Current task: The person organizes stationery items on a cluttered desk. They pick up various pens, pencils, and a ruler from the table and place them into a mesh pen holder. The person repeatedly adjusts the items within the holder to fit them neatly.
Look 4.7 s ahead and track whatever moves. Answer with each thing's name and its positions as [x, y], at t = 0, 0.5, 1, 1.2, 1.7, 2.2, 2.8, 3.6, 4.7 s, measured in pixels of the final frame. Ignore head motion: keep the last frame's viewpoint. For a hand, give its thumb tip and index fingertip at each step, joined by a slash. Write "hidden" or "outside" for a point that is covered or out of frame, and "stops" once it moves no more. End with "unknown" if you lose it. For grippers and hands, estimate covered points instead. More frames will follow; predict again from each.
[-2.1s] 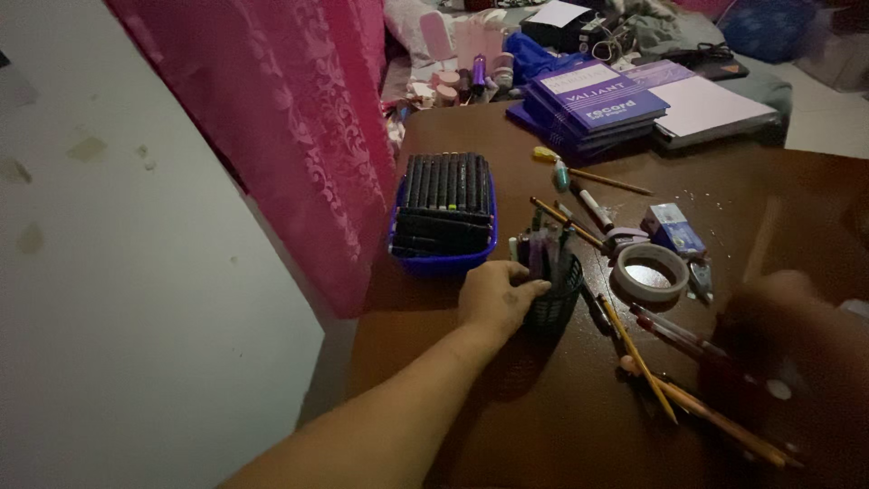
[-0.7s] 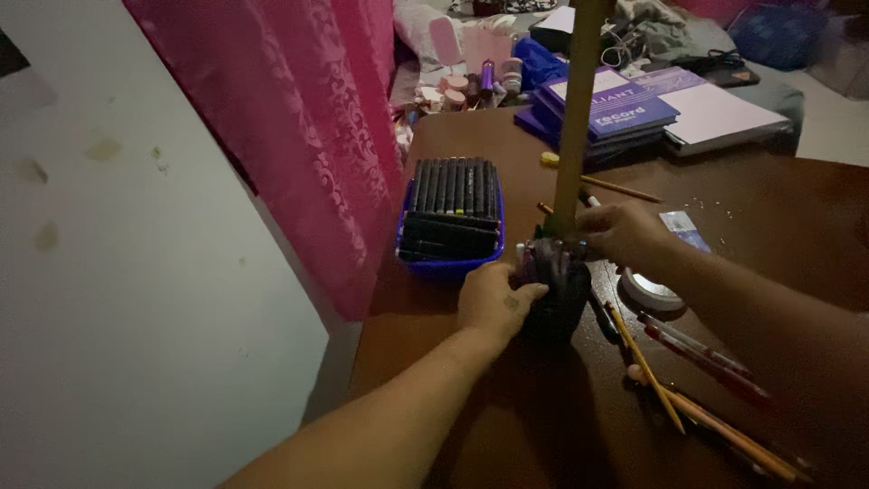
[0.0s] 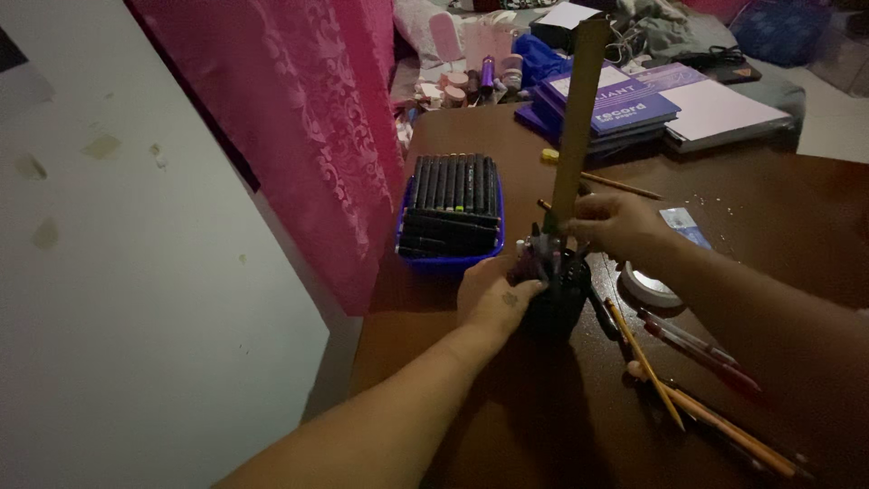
wooden ruler: [577, 129] [576, 135] [573, 131] [575, 133] [576, 130] [602, 128] [588, 124] [558, 133] [560, 131]
left hand: [544, 284]/[524, 263] [538, 283]/[522, 254] [545, 293]/[512, 237] [555, 290]/[518, 227] [543, 289]/[538, 244] [553, 266]/[534, 226] [545, 267]/[529, 235] [556, 276]/[528, 237] [556, 260]/[555, 251]
right hand: [566, 228]/[560, 220] [565, 223]/[560, 218] [563, 221]/[557, 222] [571, 230]/[570, 227] [575, 272]/[569, 249] [578, 250]/[575, 242] [568, 189]/[560, 196] [585, 213]/[589, 212] [569, 270]/[586, 240]

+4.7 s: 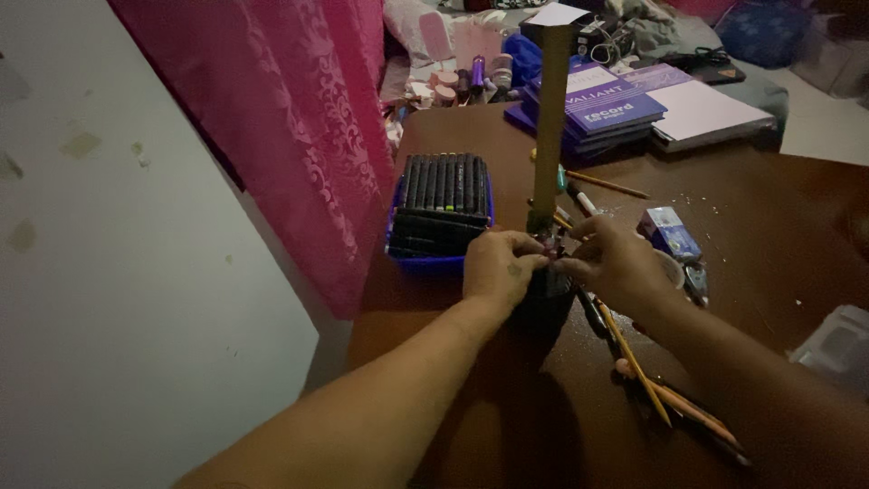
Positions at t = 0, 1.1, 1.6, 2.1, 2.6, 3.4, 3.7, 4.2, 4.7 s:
wooden ruler: [550, 130] [547, 131] [537, 133] [527, 152] stops
yellow pencil: [633, 361] [633, 361] [633, 361] [633, 361] [633, 361] [633, 361] [634, 359] [626, 299] [601, 172]
left hand: [547, 258]/[545, 249] [533, 260]/[515, 239] [528, 265]/[507, 233] [520, 268]/[507, 251] [503, 253]/[504, 255] [504, 256]/[499, 254] [507, 264]/[496, 250] stops
right hand: [559, 268]/[576, 239] [553, 254]/[552, 242] [561, 262]/[556, 227] [570, 270]/[566, 258] [557, 270]/[554, 251] [636, 297]/[636, 296] [623, 329]/[632, 334] [618, 282]/[621, 277] [601, 179]/[604, 167]

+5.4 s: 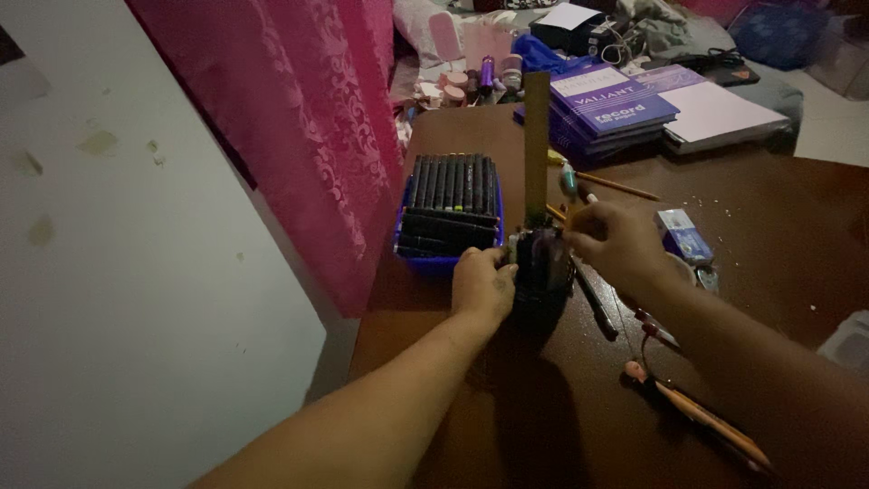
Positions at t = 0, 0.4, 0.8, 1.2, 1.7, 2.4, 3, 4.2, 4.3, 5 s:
black mesh pen holder: [542, 292] [543, 293] [543, 293] [544, 293] [543, 292] [541, 293] [543, 293] [560, 287] stops
clear pen with dark tip: [690, 339] [690, 339] [690, 339] [690, 339] [690, 339] [690, 339] [666, 319] [664, 242] [652, 237] [599, 237]
left hand: [513, 268]/[505, 256] [512, 266]/[505, 256] [514, 267]/[505, 255] [514, 268]/[507, 257] [514, 269]/[506, 257] [513, 268]/[507, 256] [514, 267]/[506, 254] [541, 265]/[526, 256] [539, 265]/[520, 248] [539, 265]/[528, 246]
right hand: [570, 237]/[572, 223] [569, 232]/[570, 224] [572, 238]/[570, 229] [572, 245]/[576, 237] [663, 247]/[662, 242] [689, 318]/[690, 319] [679, 342]/[686, 344] [663, 245]/[665, 243] [650, 224]/[654, 219] [597, 239]/[599, 231]

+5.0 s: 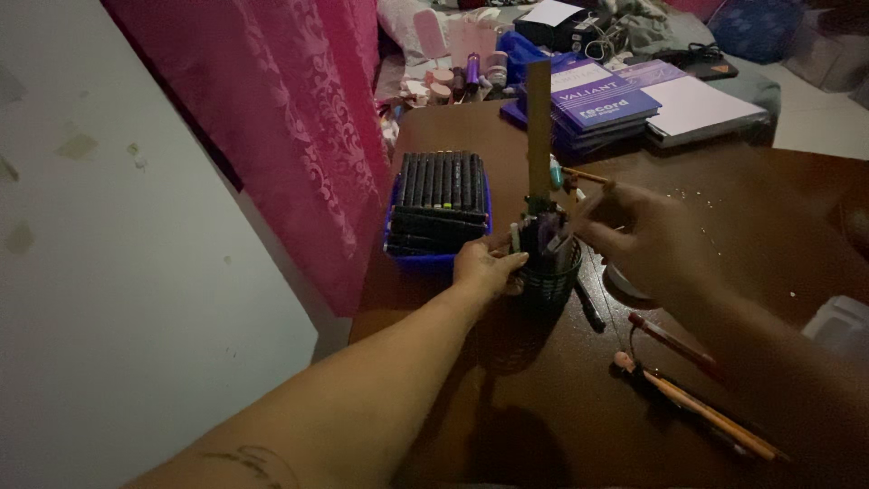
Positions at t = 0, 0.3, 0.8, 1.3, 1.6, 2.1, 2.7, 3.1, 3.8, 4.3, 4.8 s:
clear pen with dark tip: [580, 217] [561, 244] [547, 247] [542, 252] [539, 253] [536, 257] hidden hidden hidden hidden hidden
red pen: [675, 344] [675, 344] [675, 344] [675, 344] [675, 344] [675, 344] [675, 344] [675, 344] [675, 344] [675, 344] [655, 326]
left hand: [527, 257]/[516, 238] [525, 259]/[510, 239] [526, 257]/[513, 236] [525, 260]/[511, 250] [526, 259]/[513, 243] [528, 258]/[510, 245] [541, 245]/[530, 242] [539, 253]/[531, 245] [541, 256]/[529, 255] stops
right hand: [582, 228]/[584, 220] [565, 250]/[566, 240] [548, 252]/[553, 239] [543, 260]/[549, 245] [542, 263]/[547, 250] [539, 264]/[546, 255] [543, 263]/[541, 254] [541, 262]/[546, 256] [588, 261]/[599, 260] [666, 305]/[665, 303] [667, 335]/[675, 339]

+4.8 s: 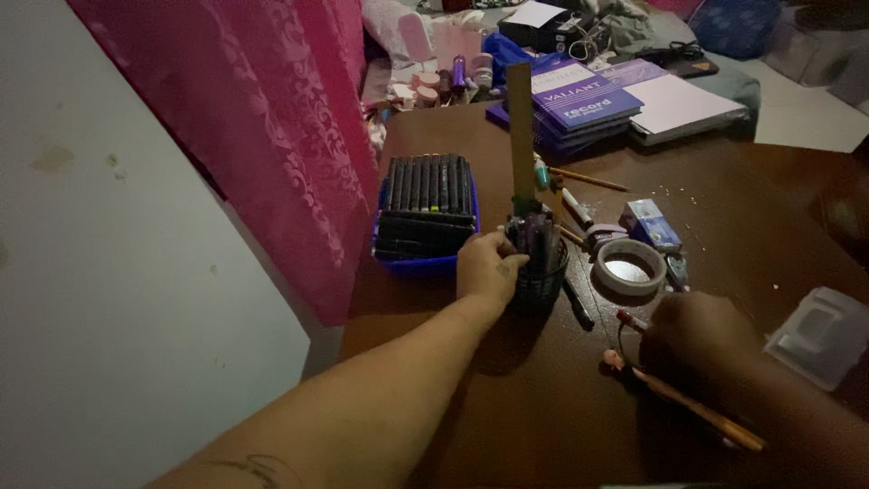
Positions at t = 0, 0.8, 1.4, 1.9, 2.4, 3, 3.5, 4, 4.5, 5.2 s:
red pen: [638, 323] [651, 279] [627, 207] [604, 192] [573, 211] [557, 226] [554, 230] [554, 237] [548, 240] [545, 244]
right hand: [653, 331]/[661, 335] [646, 292]/[653, 290] [626, 191]/[635, 184] [608, 175]/[619, 164] [579, 200]/[589, 186] [557, 226]/[571, 208] [552, 234]/[564, 210] [554, 249]/[561, 226] [543, 252]/[553, 232] [542, 269]/[544, 250]

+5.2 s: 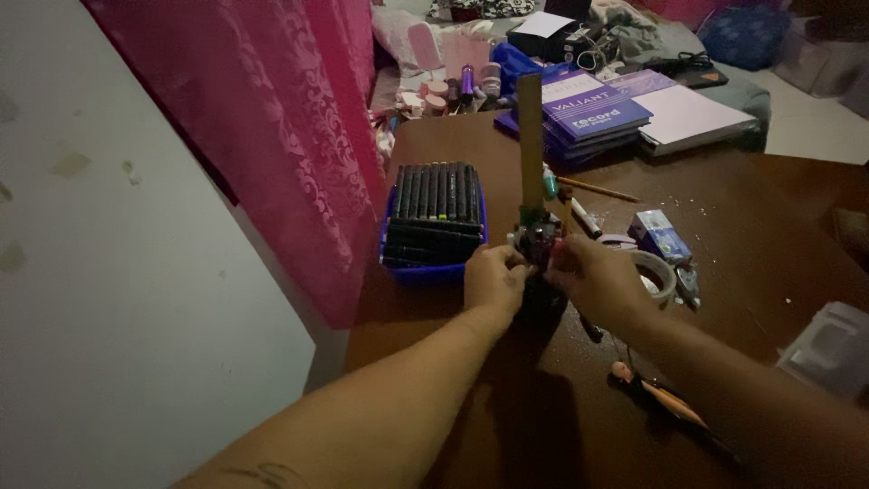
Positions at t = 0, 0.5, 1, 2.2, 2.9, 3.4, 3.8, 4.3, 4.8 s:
orange pen with figure topper: [668, 401] [668, 401] [668, 401] [668, 401] [668, 401] [694, 413] [692, 411] [667, 349] [652, 302]
right hand: [551, 279]/[553, 260] [547, 276]/[551, 260] [546, 275]/[550, 267] [588, 263]/[586, 255] [639, 332]/[638, 331] [614, 377]/[630, 371] [612, 368]/[632, 371] [607, 295]/[621, 290] [615, 257]/[629, 253]

